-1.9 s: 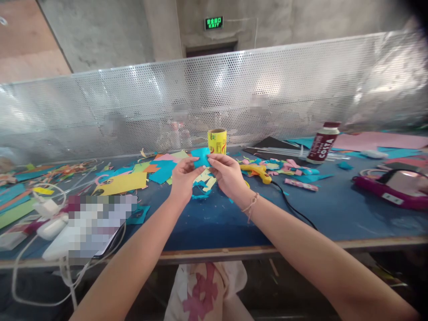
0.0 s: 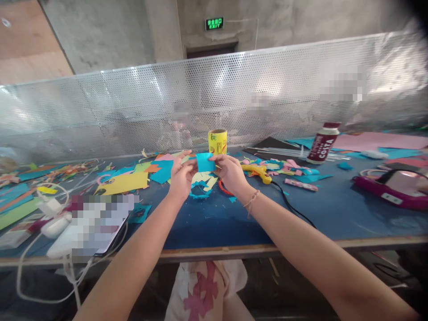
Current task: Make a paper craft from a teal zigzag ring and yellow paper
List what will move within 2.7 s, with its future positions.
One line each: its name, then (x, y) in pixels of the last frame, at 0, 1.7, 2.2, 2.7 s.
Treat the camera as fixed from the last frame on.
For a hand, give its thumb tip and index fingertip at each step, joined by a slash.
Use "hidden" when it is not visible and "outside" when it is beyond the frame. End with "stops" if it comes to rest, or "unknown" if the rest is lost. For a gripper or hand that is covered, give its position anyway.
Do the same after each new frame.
small teal paper piece: (205, 162) (187, 160) (180, 157) (181, 157)
red and yellow handled scissors: (225, 185) (224, 174) (209, 172) (207, 178)
left hand: (195, 163)/(193, 153) (193, 165)/(189, 164) (185, 159)/(182, 160) (186, 158)/(183, 161)
right hand: (215, 162)/(212, 160) (222, 172)/(228, 168) (204, 174)/(207, 172) (200, 177)/(205, 176)

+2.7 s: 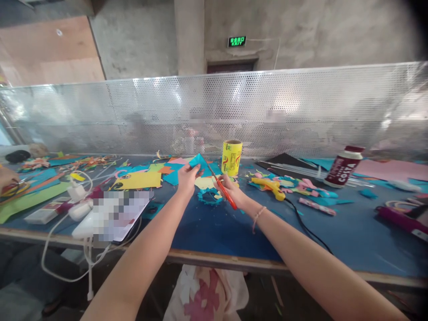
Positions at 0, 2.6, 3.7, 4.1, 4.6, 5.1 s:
small teal paper piece: (198, 162) (205, 167) (208, 168) (215, 173) stops
red and yellow handled scissors: (221, 185) hidden (235, 188) (240, 195) stops
left hand: (202, 164)/(199, 166) (209, 170)/(206, 171) (207, 171)/(205, 170) (214, 175)/(212, 176) (215, 177)/(214, 175) (214, 175)/(211, 172)

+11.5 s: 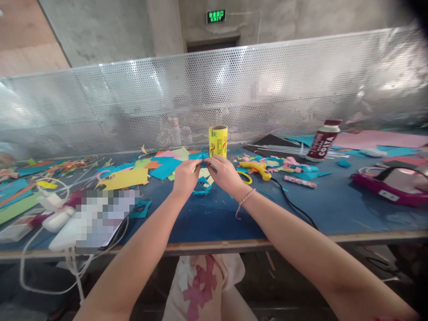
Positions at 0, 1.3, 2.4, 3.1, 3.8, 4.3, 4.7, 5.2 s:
left hand: (201, 164)/(204, 161) (198, 163)/(201, 161) (203, 163)/(201, 158) (201, 163)/(201, 158) (203, 164)/(196, 155) (202, 164)/(199, 160) stops
right hand: (209, 165)/(201, 163) (209, 162)/(206, 159) (208, 162)/(208, 158) (212, 160)/(206, 158) (207, 163)/(209, 151) (209, 163)/(211, 159) stops

